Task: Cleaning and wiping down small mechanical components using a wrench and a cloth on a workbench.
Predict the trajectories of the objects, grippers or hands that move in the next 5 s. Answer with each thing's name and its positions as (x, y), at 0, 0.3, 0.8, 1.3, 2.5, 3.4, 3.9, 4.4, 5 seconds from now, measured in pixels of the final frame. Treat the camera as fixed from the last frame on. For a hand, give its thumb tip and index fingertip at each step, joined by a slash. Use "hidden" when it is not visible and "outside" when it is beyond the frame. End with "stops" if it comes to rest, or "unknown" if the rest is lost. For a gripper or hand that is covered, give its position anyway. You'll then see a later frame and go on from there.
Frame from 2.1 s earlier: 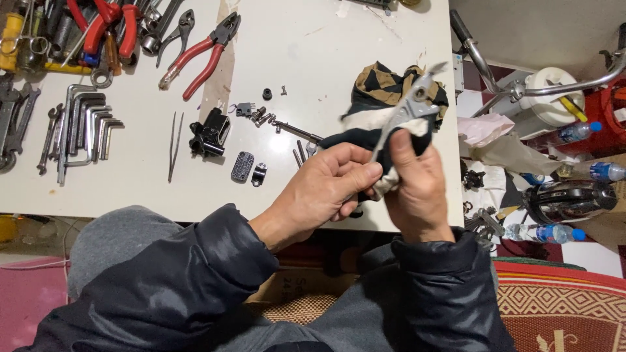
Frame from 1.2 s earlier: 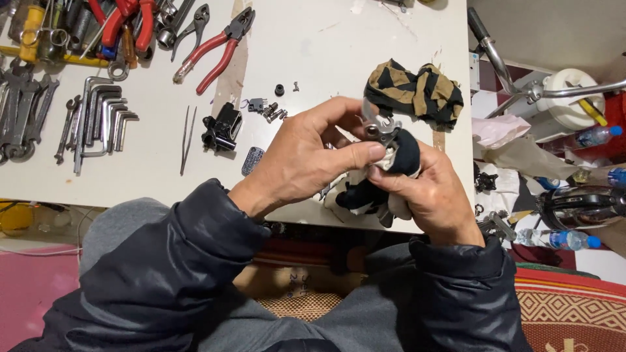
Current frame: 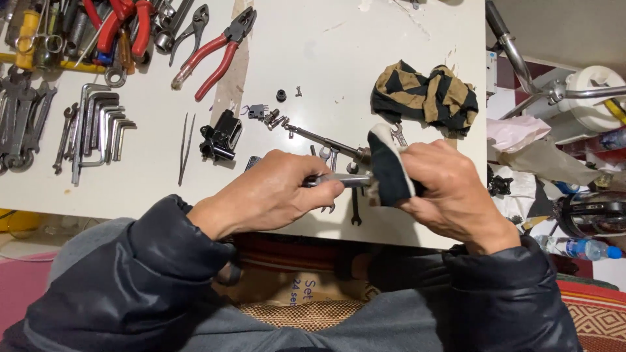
silver metal brake lever: (354, 181) (384, 155) (418, 121) (395, 157) (375, 159) (379, 161) (397, 168) (407, 120) (380, 161)
black and white striped cloth: (389, 168) (439, 138) (382, 149) (421, 138) (422, 137) (433, 141) (439, 131) (385, 131) (400, 125)
left hand: (340, 186)/(326, 207) (330, 172)/(333, 193) (375, 165)/(375, 177) (373, 175)/(371, 188) (362, 171)/(352, 154) (355, 173)/(349, 164) (364, 182)/(373, 200) (350, 128)/(370, 171) (355, 141)/(372, 186)
right hand: (376, 198)/(381, 180) (463, 125)/(452, 135) (431, 126)/(392, 122) (478, 100)/(444, 113) (422, 112)/(439, 105) (451, 105)/(448, 109) (500, 74)/(458, 104) (417, 112)/(368, 108) (444, 93)/(414, 95)

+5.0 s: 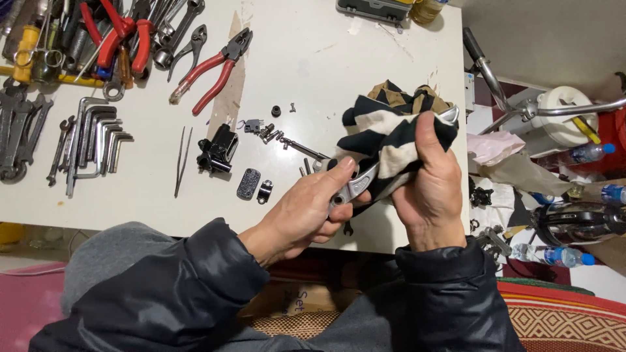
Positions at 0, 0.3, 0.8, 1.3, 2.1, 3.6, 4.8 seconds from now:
silver metal brake lever: (372, 174) (399, 131) (377, 131) (370, 123) (361, 126) (366, 135) (368, 131)
black and white striped cloth: (389, 142) (366, 163) (360, 167) (358, 177) (350, 177) (360, 178) (352, 176)
left hand: (348, 156)/(364, 198) (340, 146)/(357, 199) (326, 143)/(342, 195) (327, 132)/(352, 161) (322, 134)/(347, 162) (328, 142)/(348, 176) (329, 142)/(342, 173)
right hand: (428, 114)/(401, 115) (362, 152)/(359, 146) (338, 174)/(341, 168) (333, 183)/(346, 170) (327, 186)/(337, 175) (350, 165)/(355, 160) (332, 182)/(341, 173)

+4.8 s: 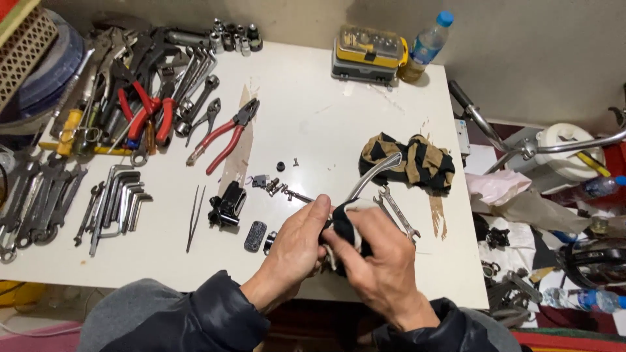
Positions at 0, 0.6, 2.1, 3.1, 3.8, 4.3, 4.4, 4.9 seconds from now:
silver metal brake lever: (360, 184) (364, 180) (349, 188) (353, 188) (369, 215) (365, 194) (368, 195) (375, 195)
black and white striped cloth: (347, 227) (356, 212) (332, 236) (338, 233) (382, 205) (362, 218) stops
left hand: (324, 196)/(340, 224) (327, 200)/(350, 213) (316, 189)/(338, 212) (325, 188)/(345, 223) (350, 217)/(359, 238) (334, 197)/(345, 232) (340, 199)/(352, 238) (342, 208)/(356, 243)
right hand: (328, 233)/(336, 224) (346, 216)/(348, 199) (326, 237)/(330, 224) (335, 221)/(337, 220) (391, 178)/(405, 179) (356, 214)/(362, 205) (367, 205)/(372, 201) (362, 205)/(368, 204)

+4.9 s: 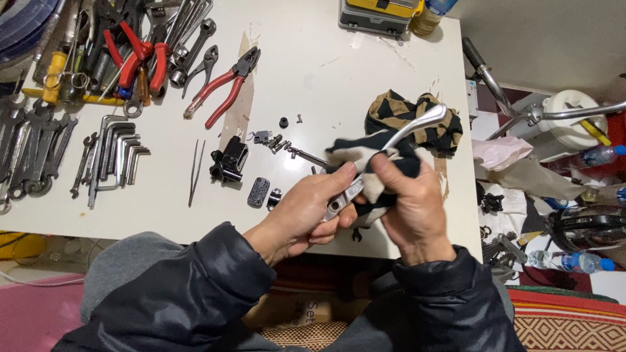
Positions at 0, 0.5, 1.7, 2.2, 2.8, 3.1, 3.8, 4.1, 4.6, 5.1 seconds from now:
silver metal brake lever: (386, 147) (378, 167) (357, 188) (357, 199) (338, 205) (345, 201) (340, 175) (317, 149) (360, 173) (375, 185)
black and white striped cloth: (374, 168) (387, 171) (400, 210) (397, 214) (378, 235) (388, 232) (381, 224) (380, 219) (414, 148) (430, 156)
left hand: (352, 159)/(364, 196) (359, 187)/(351, 189) (337, 191)/(337, 186) (339, 202)/(338, 212) (317, 192)/(312, 197) (323, 195)/(317, 202) (353, 193)/(370, 170) (341, 163)/(362, 162) (367, 188)/(364, 215) (368, 201)/(391, 206)
right hand: (373, 157)/(378, 156) (409, 139)/(405, 135) (406, 157)/(407, 175) (402, 164)/(406, 191) (360, 210)/(371, 230) (369, 212)/(379, 215) (403, 158)/(398, 153) (390, 159)/(372, 168) (429, 157)/(430, 126) (465, 128)/(463, 116)

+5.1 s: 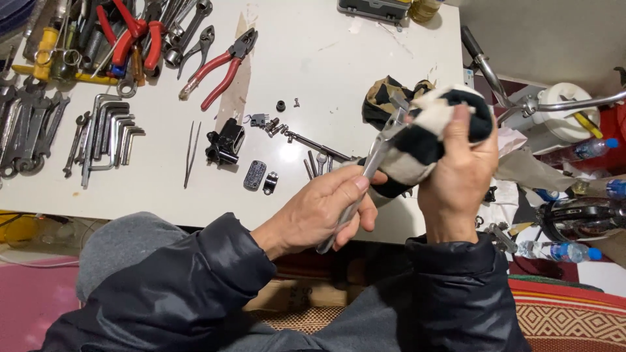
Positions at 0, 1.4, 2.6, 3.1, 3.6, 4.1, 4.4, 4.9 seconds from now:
silver metal brake lever: (372, 164) (377, 177) (376, 174) (374, 171) (371, 161) (364, 164) (364, 165) (362, 169)
black and white striped cloth: (425, 137) (424, 172) (413, 163) (404, 167) (406, 166) (395, 178) (408, 188) (422, 183)
left hand: (364, 179)/(386, 186) (357, 187)/(365, 210) (357, 185)/(368, 206) (356, 181)/(368, 201) (355, 168)/(376, 187) (350, 176)/(361, 199) (349, 176)/(353, 197) (352, 170)/(375, 182)
right hand: (461, 108)/(460, 97) (446, 120)/(443, 126) (428, 118)/(436, 111) (413, 124)/(420, 120) (415, 134)/(423, 130) (399, 148)/(399, 138) (415, 153)/(417, 140) (435, 147)/(442, 137)

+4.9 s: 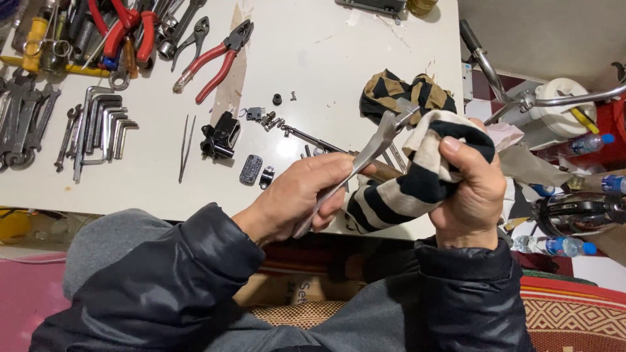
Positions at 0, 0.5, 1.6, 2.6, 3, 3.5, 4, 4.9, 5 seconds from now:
silver metal brake lever: (360, 161) (360, 161) (369, 160) (367, 162) (363, 152) (361, 163) (358, 166) (265, 145) (254, 136)
black and white striped cloth: (421, 176) (405, 171) (397, 169) (405, 181) (404, 178) (394, 170) (388, 181) (425, 179) (426, 178)
left hand: (350, 163)/(373, 175) (349, 159)/(374, 172) (358, 171)/(369, 188) (359, 174)/(370, 164) (347, 165)/(360, 162) (357, 177)/(350, 190) (357, 182)/(358, 179) (264, 160)/(266, 155) (255, 157)/(255, 151)
right hand: (434, 139)/(441, 129) (396, 139)/(405, 124) (399, 140)/(401, 139) (413, 144)/(420, 136) (428, 141)/(434, 141) (392, 149)/(403, 131) (389, 150)/(405, 142) (450, 136)/(464, 134) (453, 138)/(463, 135)

